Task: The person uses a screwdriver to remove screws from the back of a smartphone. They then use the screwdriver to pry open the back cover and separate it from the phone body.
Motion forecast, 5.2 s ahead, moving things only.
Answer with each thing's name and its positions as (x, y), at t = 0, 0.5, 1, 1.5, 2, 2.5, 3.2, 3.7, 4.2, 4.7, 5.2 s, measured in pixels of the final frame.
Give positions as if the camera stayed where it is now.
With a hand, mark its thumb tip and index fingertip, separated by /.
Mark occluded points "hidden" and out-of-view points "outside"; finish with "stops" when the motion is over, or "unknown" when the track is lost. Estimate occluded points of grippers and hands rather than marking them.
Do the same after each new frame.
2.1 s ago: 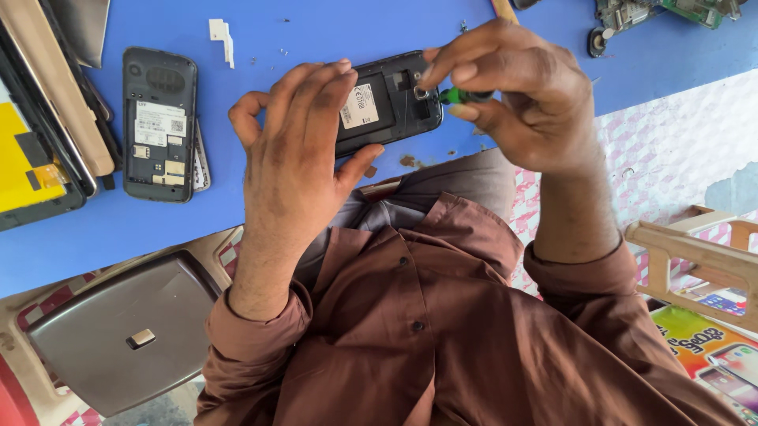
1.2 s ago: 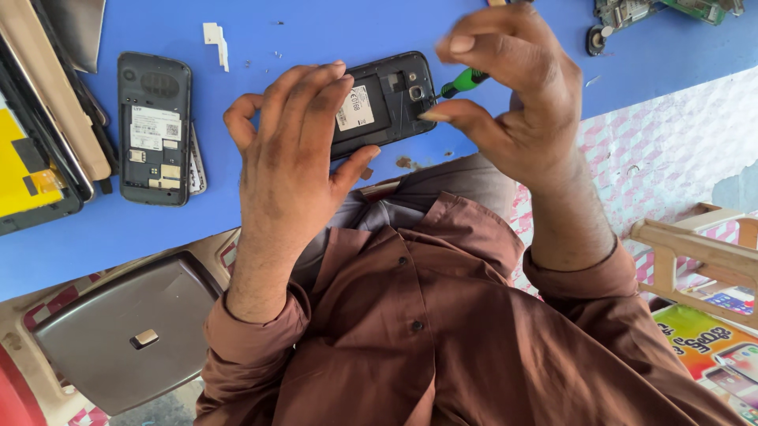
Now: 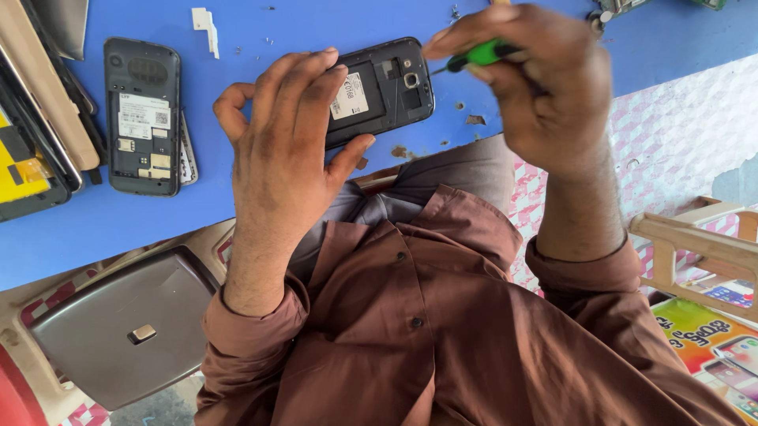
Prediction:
green and black screwdriver: (483, 54) (515, 67) (503, 75) (466, 87) (466, 88) (462, 97) (473, 71) (454, 97) (478, 77) (480, 70) (475, 91)
left hand: (374, 144)/(335, 73) (370, 144)/(335, 79) (373, 146)/(335, 82) (371, 145)/(333, 80) (371, 148)/(334, 82) (367, 145)/(333, 87) (369, 146)/(334, 87) stops
right hand: (458, 87)/(496, 8) (505, 77)/(577, 11) (489, 82)/(556, 24) (420, 104)/(472, 50) (424, 86)/(468, 32) (427, 94)/(461, 44) (445, 101)/(485, 19) (435, 120)/(458, 56) (453, 87)/(492, 14) (455, 93)/(492, 16) (440, 113)/(492, 41)

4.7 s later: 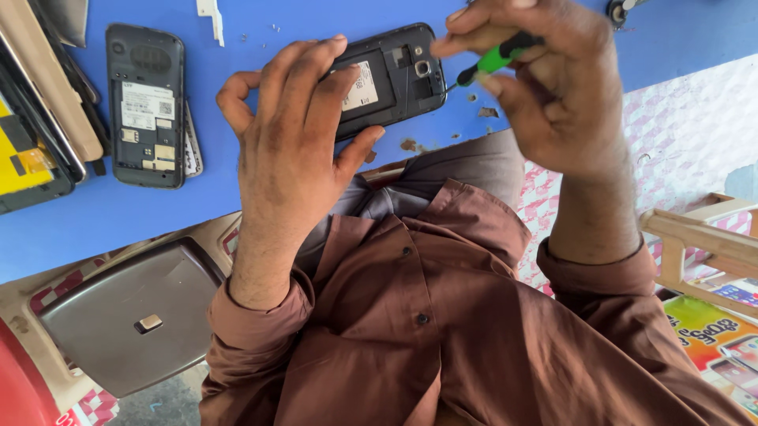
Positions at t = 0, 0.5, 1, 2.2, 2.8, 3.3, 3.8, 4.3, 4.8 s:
green and black screwdriver: (494, 59) (490, 81) (507, 68) (519, 58) (526, 41) (499, 58) (517, 43) (484, 60) (470, 61)
right hand: (467, 84)/(510, 2) (452, 105)/(509, 28) (472, 90)/(555, 21) (484, 72)/(572, 5) (499, 45)/outside (454, 60)/(536, 4) (468, 37)/outside (439, 66)/(504, 14) (451, 61)/(463, 18)

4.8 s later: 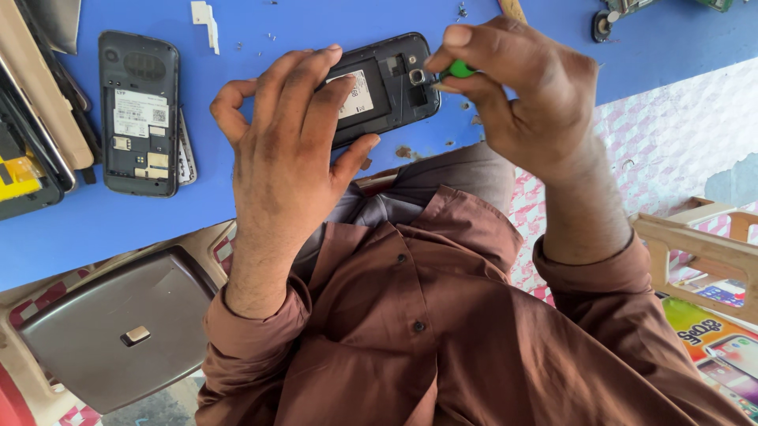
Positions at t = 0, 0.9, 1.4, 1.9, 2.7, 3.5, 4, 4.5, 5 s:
black smartphone: (365, 91) (365, 92) (379, 56) (391, 66) (350, 44) (347, 20) (367, 22) (385, 51) (369, 45)
green and black screwdriver: (462, 69) (582, 47) (577, 24) outside outside outside outside outside outside
left hand: (374, 146)/(339, 92) (371, 147)/(339, 79) (356, 101)/(365, 34) (367, 70)/(375, 62) (347, 50)/(349, 22) (348, 52)/(318, 24) (361, 44)/(344, 20) (404, 66)/(419, 35) (394, 63)/(408, 29)
right hand: (443, 69)/(455, 28) (559, 50)/outside (567, 22)/outside outside outside outside outside outside outside

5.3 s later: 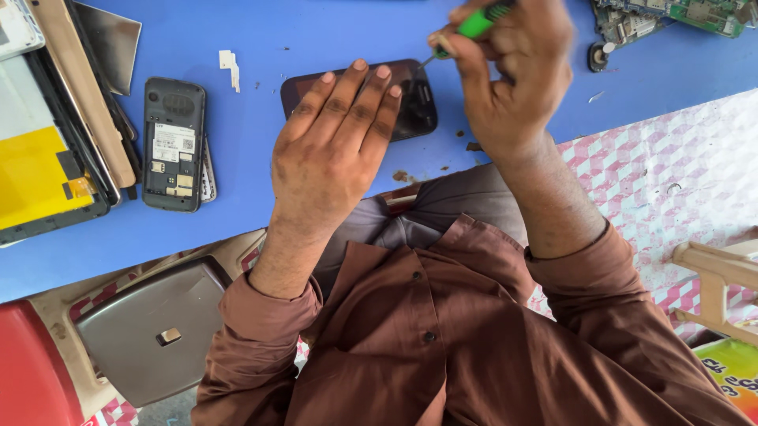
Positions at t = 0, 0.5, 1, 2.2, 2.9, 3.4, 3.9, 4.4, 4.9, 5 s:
black smartphone: (361, 105) (361, 103) (362, 106) (344, 123) (341, 124) stops
green and black screwdriver: (475, 25) (501, 22) (482, 21) (522, 93) (478, 104) (488, 97) (502, 89) (509, 90) (507, 89) (517, 88)
left hand: (383, 114)/(391, 93) (382, 111)/(390, 90) (382, 115)/(390, 94) (353, 138)/(307, 80) (339, 132)/(306, 90) (341, 133)/(305, 91) (339, 133)/(305, 93) (338, 135)/(306, 94) (338, 135)/(303, 94) (345, 136)/(304, 90)
right hand: (454, 32)/outside (477, 28)/outside (473, 29)/outside (495, 95)/(557, 59) (477, 116)/(496, 107) (491, 105)/(505, 100) (501, 100)/(519, 92) (511, 95)/(523, 96) (509, 91)/(524, 95) (519, 89)/(532, 94)

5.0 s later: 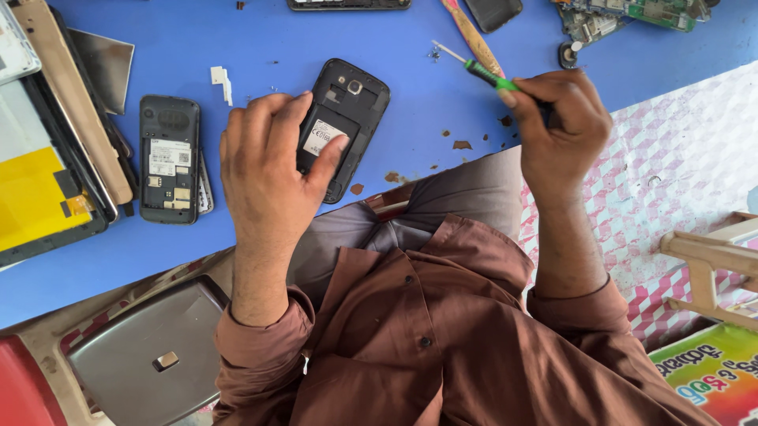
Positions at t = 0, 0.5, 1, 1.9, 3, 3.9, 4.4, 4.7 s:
black smartphone: (340, 129) (356, 135) (348, 138) (352, 155) (351, 145) stops
green and black screwdriver: (506, 86) (486, 62) (493, 57) (503, 44) (513, 45) (485, 93) (424, 181) (420, 191)
left hand: (347, 140)/(307, 98) (370, 186)/(336, 106) (367, 180)/(307, 103) (362, 195)/(289, 104) (352, 209)/(283, 123) (348, 204)/(280, 125) (346, 206)/(299, 131) (344, 204)/(305, 132)
right hand: (508, 87)/(520, 91) (508, 55)/(510, 50) (514, 41)/(505, 62) (528, 34)/(524, 51) (527, 52)/(517, 61) (505, 88)/(502, 78) (427, 193)/(447, 175) (419, 203)/(444, 180)

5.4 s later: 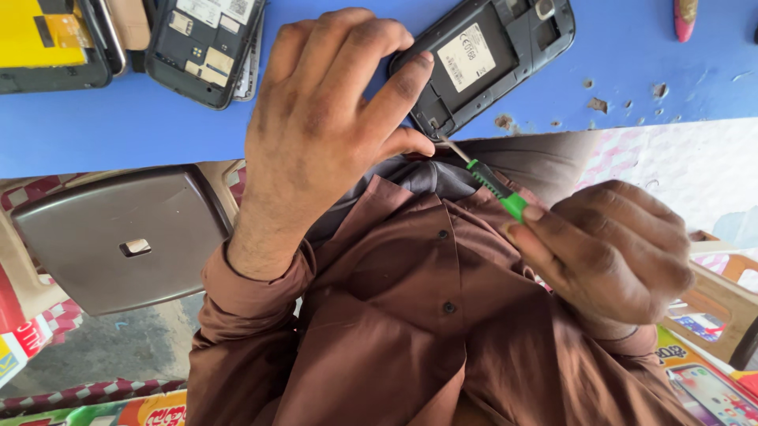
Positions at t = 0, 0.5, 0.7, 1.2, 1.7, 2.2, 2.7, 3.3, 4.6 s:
black smartphone: (480, 53) (439, 56) (440, 53) (466, 15) (464, 12) (461, 21) stops
green and black screwdriver: (515, 206) (510, 226) (518, 226) (552, 217) (553, 205) (549, 200) (540, 193) (536, 142) (521, 205)
left hand: (417, 155)/(415, 65) (429, 165)/(403, 95) (439, 166)/(406, 97) (455, 143)/(432, 87) (447, 129)/(438, 85) (448, 134)/(441, 88) (448, 137)/(440, 91) (446, 139)/(444, 92) (455, 141)/(442, 98)
right hand: (510, 216)/(542, 212) (483, 247)/(522, 239) (498, 236)/(539, 238) (549, 219)/(578, 227) (560, 195)/(577, 197) (550, 196)/(571, 202) (531, 211)/(562, 206) (523, 170)/(573, 184) (513, 213)/(529, 182)

